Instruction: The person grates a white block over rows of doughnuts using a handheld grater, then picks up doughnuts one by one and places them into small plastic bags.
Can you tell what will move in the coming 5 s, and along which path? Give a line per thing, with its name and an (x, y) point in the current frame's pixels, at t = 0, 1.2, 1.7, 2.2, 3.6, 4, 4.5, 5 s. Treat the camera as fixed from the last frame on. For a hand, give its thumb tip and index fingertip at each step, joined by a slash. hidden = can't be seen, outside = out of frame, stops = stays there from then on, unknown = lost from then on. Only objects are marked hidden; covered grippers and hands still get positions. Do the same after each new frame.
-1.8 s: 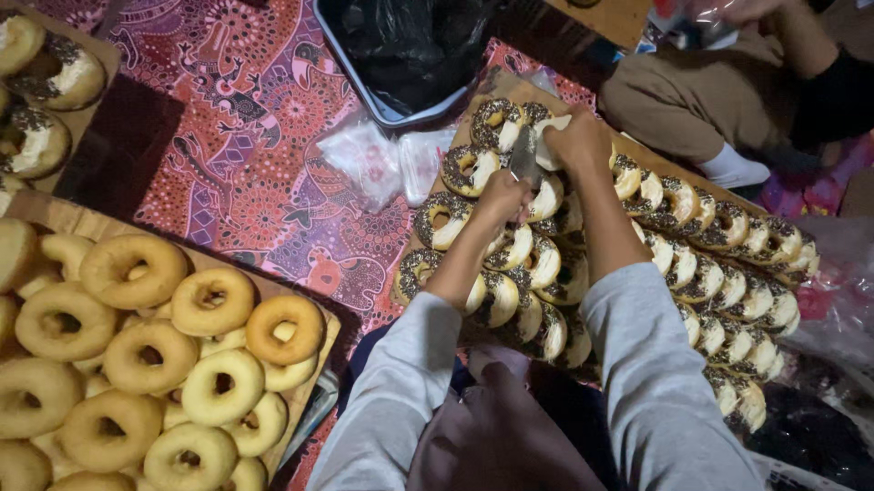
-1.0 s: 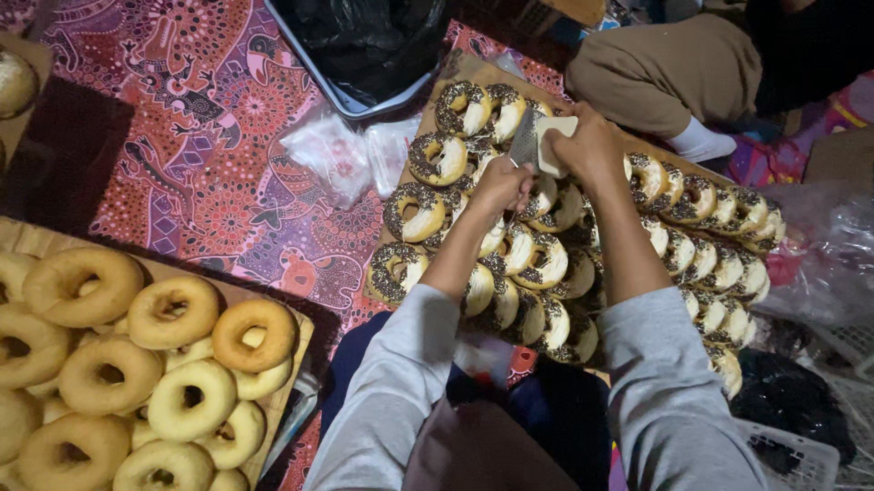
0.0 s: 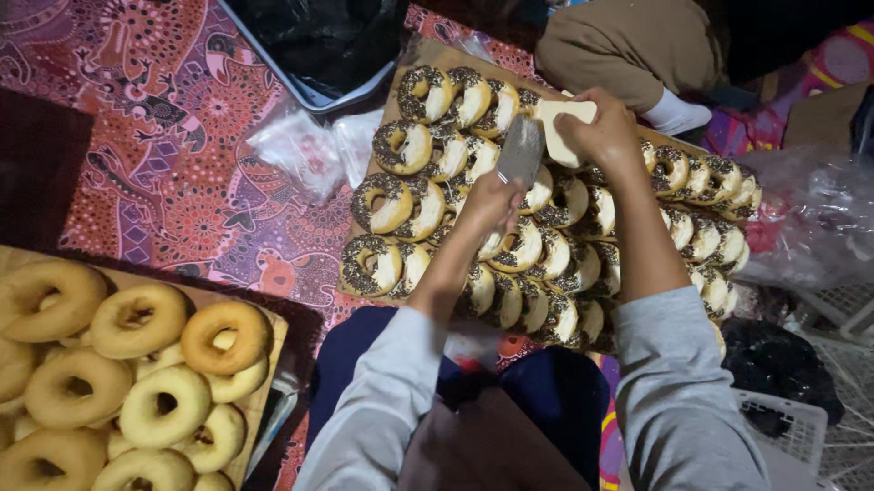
metal handheld grater: (519, 154) (541, 165) (549, 150) (538, 195) (576, 193) (629, 165) (622, 180) (624, 196)
white cheese block: (563, 130) (593, 142) (575, 145) (588, 133) (636, 140) (657, 167) (635, 156) (686, 168)
left hand: (522, 181)/(518, 193) (541, 188)/(538, 205) (556, 175)/(559, 181) (537, 223)/(537, 229) (575, 219)/(568, 235) (634, 190)/(630, 198) (627, 202)/(622, 213) (622, 219)/(613, 237)
right hand: (563, 120)/(575, 107) (593, 132)/(602, 124) (575, 134)/(583, 120) (584, 123)/(590, 116) (636, 131)/(642, 123) (656, 158)/(670, 140) (637, 151)/(650, 139) (687, 158)/(699, 146)

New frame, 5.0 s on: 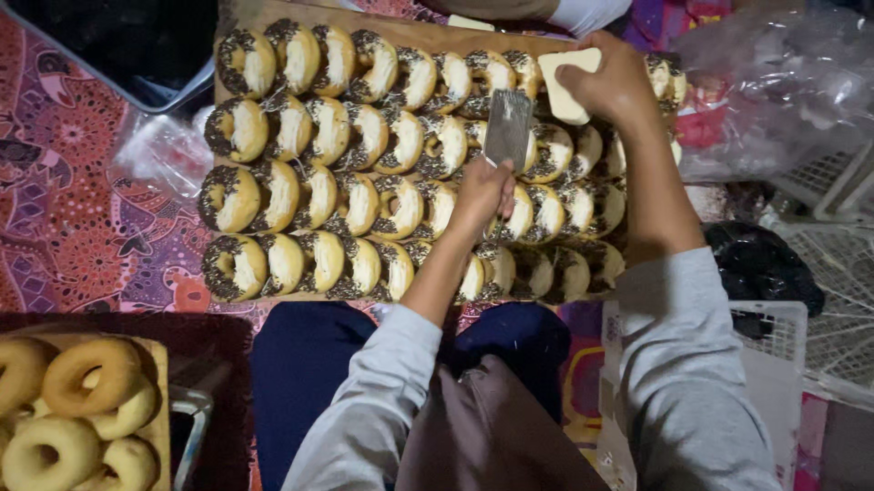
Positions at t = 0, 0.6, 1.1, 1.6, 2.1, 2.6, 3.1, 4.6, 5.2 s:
metal handheld grater: (508, 132) (523, 90) (522, 145) (571, 89) (573, 134) (576, 107) (596, 90) (621, 105) (644, 81)
white cheese block: (568, 83) (549, 84) (581, 69) (603, 91) (590, 79) (631, 80) (616, 79) (638, 66) (686, 73)
left hand: (512, 158)/(507, 181) (535, 116)/(533, 128) (524, 176)/(522, 192) (585, 116)/(578, 139) (569, 164)/(568, 180) (574, 136)/(570, 151) (605, 119)/(601, 128) (622, 136)/(618, 148) (641, 110)/(638, 122)
right hand: (563, 71)/(578, 53) (544, 70)/(557, 48) (577, 60)/(587, 47) (599, 79)/(617, 55) (585, 68)/(605, 41) (625, 71)/(643, 51) (614, 70)/(632, 47) (639, 57)/(655, 36) (686, 63)/(696, 46)

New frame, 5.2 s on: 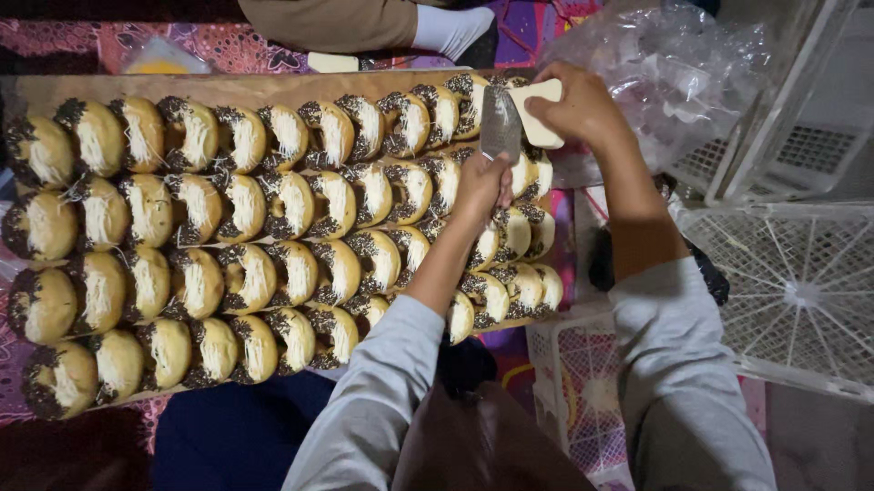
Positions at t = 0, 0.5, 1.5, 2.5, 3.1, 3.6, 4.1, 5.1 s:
metal handheld grater: (500, 125) (502, 124) (523, 103) (525, 135) (497, 144) (507, 101) (517, 135) (305, 407)
white cheese block: (538, 112) (523, 104) (565, 96) (533, 70) (559, 78) (531, 100) (527, 93) (377, 309)
left hand: (505, 153)/(506, 164) (514, 156)/(514, 164) (525, 132)/(524, 151) (522, 170)/(522, 190) (494, 188)/(498, 198) (517, 131)/(518, 144) (520, 170)/(520, 181) (298, 437)/(326, 435)
right hand: (533, 104)/(542, 84) (518, 94)/(534, 71) (558, 84)/(573, 67) (525, 62)/(542, 45) (553, 71)/(558, 63) (523, 93)/(538, 70) (519, 85)/(536, 71) (383, 278)/(382, 245)

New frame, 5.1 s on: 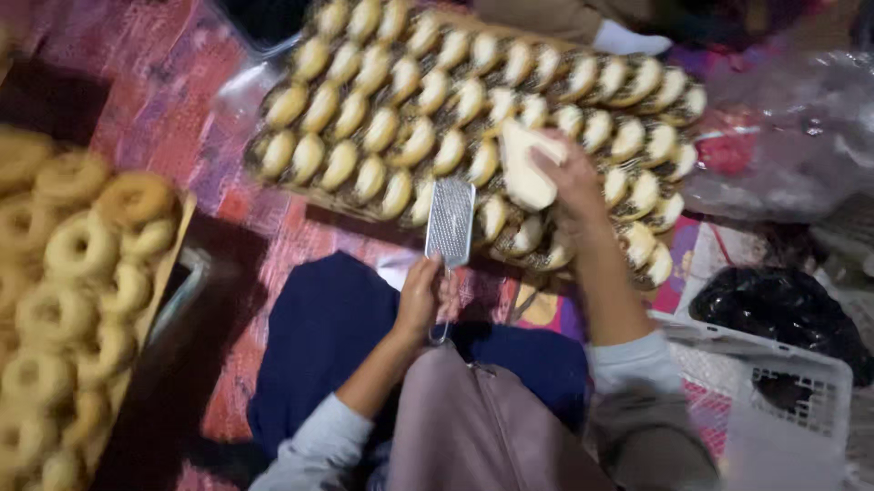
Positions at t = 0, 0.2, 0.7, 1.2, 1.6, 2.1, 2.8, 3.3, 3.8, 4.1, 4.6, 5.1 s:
metal handheld grater: (449, 225) (403, 259) (331, 292) (237, 169) (242, 164) (227, 181) stops
white cheese block: (529, 165) (420, 244) (342, 284) (236, 174) (239, 167) (221, 182) stops
small clear plastic bag with red logo: hidden hidden hidden hidden hidden hidden hidden hidden (362, 290) (373, 311) (351, 321) (299, 322)
stack of small plastic bags: (400, 269) (400, 269) (400, 269) (400, 269) (400, 269) (400, 269) (428, 290) (401, 281) (366, 286) stops
left hand: (435, 251)/(451, 265) (394, 275)/(415, 286) (344, 308)/(356, 312) (269, 320)/(262, 314) (273, 306)/(267, 301) (264, 302)/(265, 300) (408, 280)/(411, 271) (393, 274)/(393, 270) (352, 283)/(346, 262) (373, 305)/(374, 299) (335, 308)/(335, 302) (300, 300)/(297, 288)
right hand: (538, 151)/(545, 132) (419, 232)/(422, 214) (355, 282)/(357, 266) (247, 184)/(259, 165) (251, 177)/(265, 161) (285, 233)/(292, 226) (449, 316)/(459, 301) (413, 305)/(428, 297) (379, 285)/(381, 278) (397, 293)/(396, 287) (364, 307)/(368, 282) (319, 342)/(310, 332)

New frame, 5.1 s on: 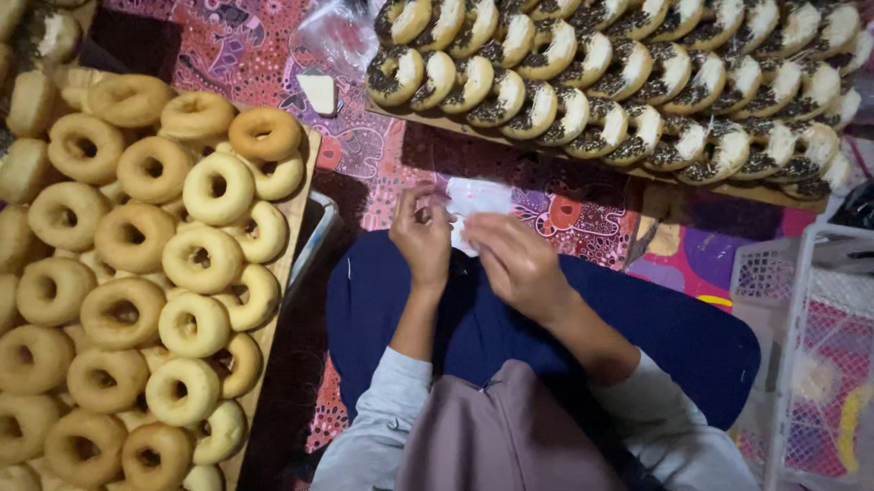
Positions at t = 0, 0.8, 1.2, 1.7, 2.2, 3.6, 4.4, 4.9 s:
doughnut with sprinkles and cream: (395, 75) (395, 75) (413, 149) (419, 155) (405, 226) (421, 307) (528, 240) (562, 207)
small clear plastic bag with red logo: (444, 221) (337, 149) (341, 147) (408, 148) (397, 227) (421, 305) (525, 241) (562, 207)
left hand: (435, 202)/(434, 187) (311, 149)/(304, 131) (293, 157)/(316, 131) (405, 184)/(398, 156) (436, 278)/(416, 248) (381, 288)/(401, 281) (483, 217)/(474, 211) (490, 227)/(494, 214)
right hand: (474, 239)/(467, 226) (391, 103)/(420, 27) (412, 183)/(430, 109) (421, 191)/(435, 126) (417, 251)/(407, 199) (440, 277)/(421, 266) (536, 225)/(542, 217) (529, 201)/(550, 176)

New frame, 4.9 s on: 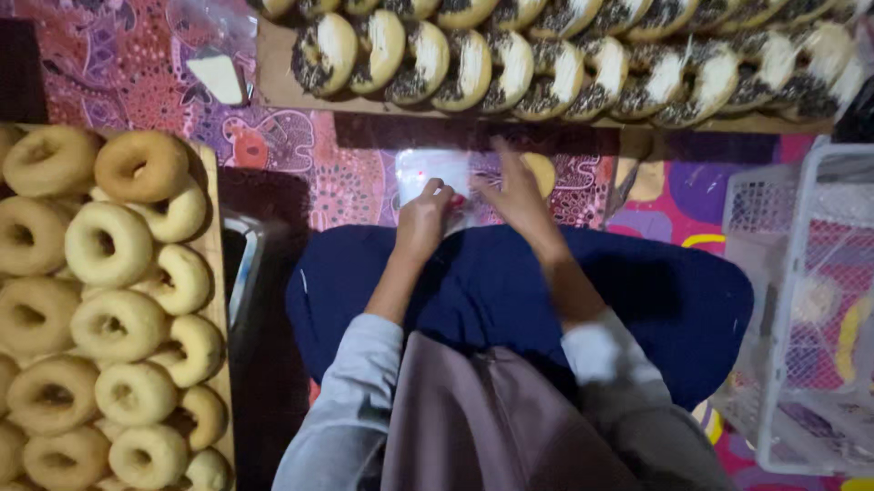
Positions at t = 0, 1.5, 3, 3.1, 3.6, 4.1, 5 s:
doughnut with sprinkles and cream: (325, 55) (325, 55) (379, 320) (377, 325) (375, 336) (396, 350) (530, 164)
small clear plastic bag with red logo: (448, 205) (317, 169) (376, 307) (377, 309) (375, 325) (397, 344) (529, 166)
left hand: (446, 216)/(448, 201) (271, 136)/(258, 127) (349, 300)/(353, 295) (347, 303)/(353, 298) (355, 331)/(352, 316) (334, 324)/(348, 309) (454, 175)/(444, 165)
right hand: (482, 184)/(502, 150) (337, 146)/(340, 145) (373, 312)/(381, 297) (371, 327)/(375, 319) (433, 286)/(424, 254) (392, 311)/(380, 307) (539, 153)/(548, 138)

